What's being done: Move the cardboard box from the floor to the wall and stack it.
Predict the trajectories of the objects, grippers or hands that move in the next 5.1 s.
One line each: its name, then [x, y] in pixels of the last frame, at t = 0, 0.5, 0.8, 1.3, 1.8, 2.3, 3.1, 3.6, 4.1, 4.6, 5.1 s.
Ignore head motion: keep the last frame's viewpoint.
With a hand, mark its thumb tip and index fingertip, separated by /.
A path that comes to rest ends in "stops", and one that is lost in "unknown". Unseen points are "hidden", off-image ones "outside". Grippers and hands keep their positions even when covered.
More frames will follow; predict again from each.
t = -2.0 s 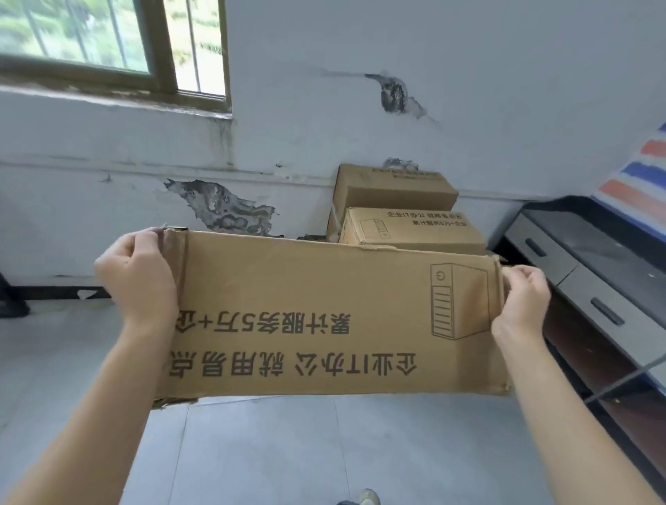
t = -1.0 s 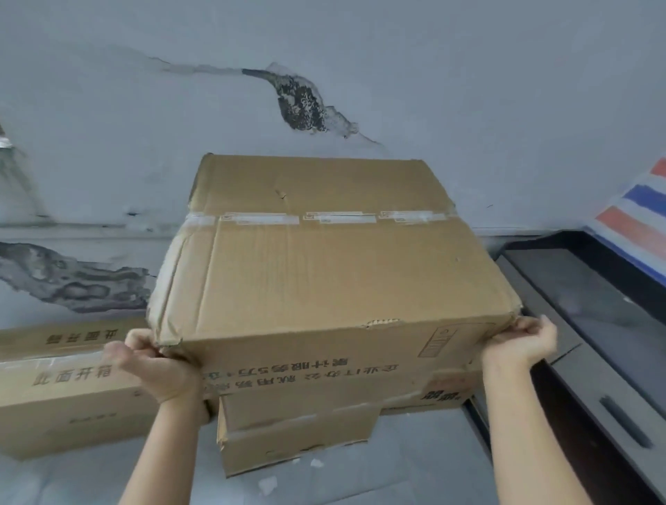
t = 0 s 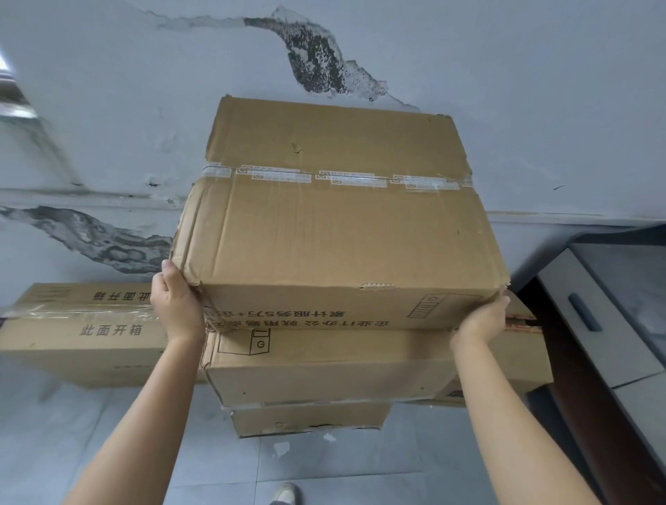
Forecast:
taped cardboard box with computer tower drawing: [338, 221] [339, 229] [349, 238] [349, 238] [349, 238] hidden hidden hidden hidden hidden hidden
left hand: [165, 262]/[182, 284] [163, 280]/[182, 277] [167, 330]/[185, 327] outside outside unknown
right hand: [503, 296]/[493, 295] [470, 317]/[483, 318] [411, 338]/[403, 338] [266, 467]/[270, 437] outside unknown

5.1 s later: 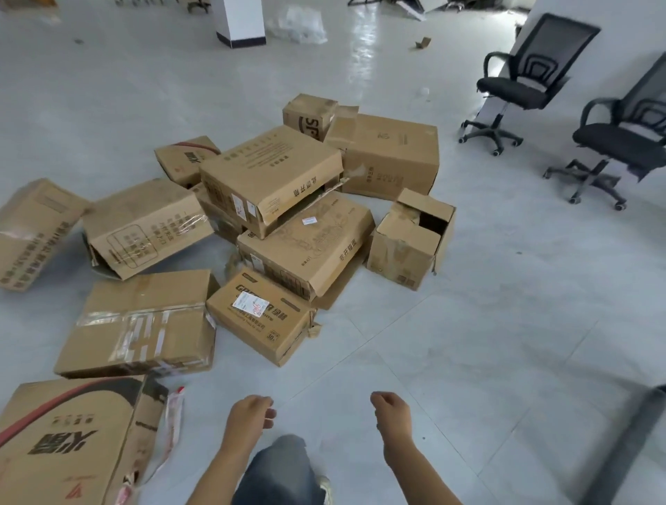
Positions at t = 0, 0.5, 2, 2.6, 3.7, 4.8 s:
flat cardboard monitor box with printed notice and loose flaps: [273, 177] [273, 177] [273, 177] [273, 177] [284, 170] [323, 163]
left hand: [269, 400]/[273, 407] [297, 252]/[303, 256] [312, 201]/[318, 199] [278, 195]/[281, 197] [269, 210]/[265, 210] [274, 166]/[276, 166]
right hand: [375, 401]/[369, 399] [397, 284]/[395, 283] [378, 181]/[379, 177] [329, 181]/[327, 182] [324, 198]/[320, 198] [325, 116]/[323, 124]

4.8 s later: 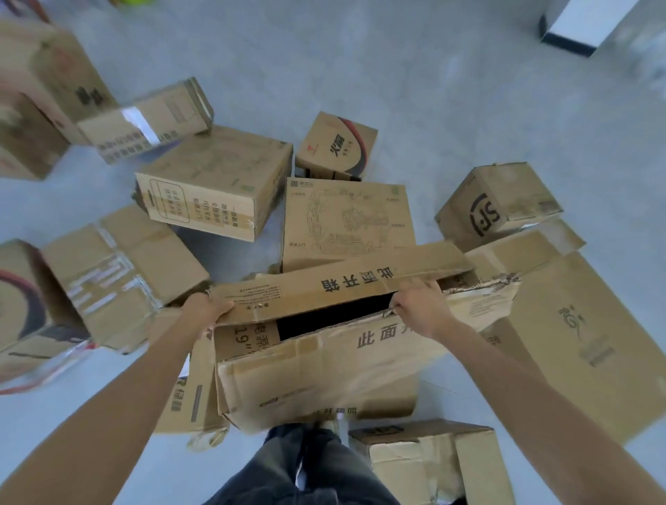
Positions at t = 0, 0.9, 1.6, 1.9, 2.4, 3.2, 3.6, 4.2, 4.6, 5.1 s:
flat cardboard monitor box with printed notice and loose flaps: [354, 333] [346, 350] [332, 327] [301, 297] [190, 261] outside hidden hidden hidden hidden
left hand: [231, 304]/[221, 313] [242, 359]/[255, 330] [231, 260]/[241, 259] [182, 187]/[184, 180] outside unknown
right hand: [395, 300]/[387, 301] [363, 344]/[360, 335] [374, 308]/[378, 304] [364, 246]/[377, 244] [233, 238]/[235, 227] outside outside unknown

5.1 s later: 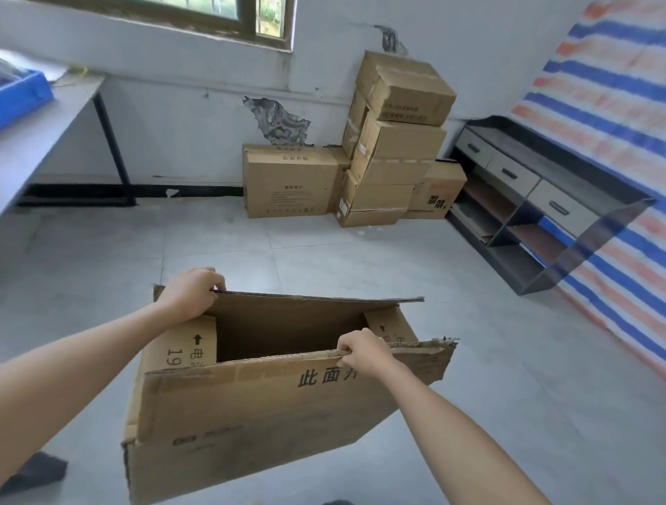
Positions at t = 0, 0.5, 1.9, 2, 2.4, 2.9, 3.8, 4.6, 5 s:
flat cardboard monitor box with printed notice and loose flaps: [281, 385] [320, 301] [319, 184] [318, 178] [318, 159] [312, 154] [304, 158] [300, 174] [302, 175]
left hand: [213, 289]/[221, 287] [264, 231]/[268, 232] [278, 152]/[281, 154] [278, 147]/[281, 150] [283, 137]/[286, 139] [275, 139]/[279, 141] [273, 148]/[276, 149] [286, 179]/[274, 172] [287, 180]/[276, 174]
right hand: [338, 358]/[336, 358] [360, 282]/[359, 282] [339, 179]/[337, 181] [336, 173]/[334, 175] [336, 158]/[332, 162] [327, 155]/[324, 158] [317, 160]/[317, 164] [311, 175]/[317, 169] [312, 174]/[316, 171]

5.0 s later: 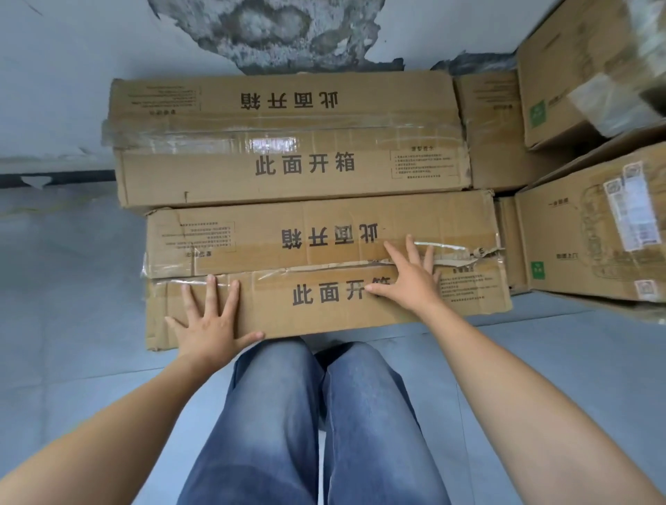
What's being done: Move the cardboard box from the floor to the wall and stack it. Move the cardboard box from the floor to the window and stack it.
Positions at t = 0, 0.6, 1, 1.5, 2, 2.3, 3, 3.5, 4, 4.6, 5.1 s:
left hand: [267, 328]/[234, 277] [233, 347]/[211, 303] [180, 366]/[183, 327] [59, 264]/[100, 266] outside outside outside outside outside outside unknown
right hand: [364, 285]/[384, 239] [410, 337]/[415, 319] [388, 346]/[404, 302] [280, 496]/[336, 443] outside outside outside outside outside unknown

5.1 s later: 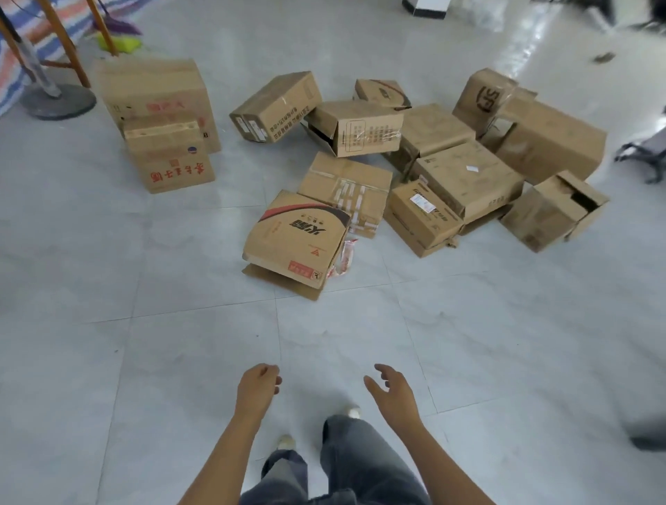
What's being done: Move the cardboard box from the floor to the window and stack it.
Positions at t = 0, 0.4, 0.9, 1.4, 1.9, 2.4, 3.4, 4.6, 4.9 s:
left hand: [276, 369]/[282, 376] [329, 289]/[334, 297] [420, 234]/[427, 238] [455, 162]/[458, 167] [500, 164]/[504, 166] [530, 164]/[535, 167] [499, 192]/[498, 193] [460, 215]/[457, 216] [463, 210]/[464, 211]
right hand: [364, 375]/[373, 363] [408, 300]/[414, 295] [475, 255]/[478, 258] [503, 195]/[506, 199] [544, 190]/[546, 196] [579, 187]/[577, 192] [529, 198]/[525, 201] [479, 221]/[477, 223] [483, 221]/[481, 219]

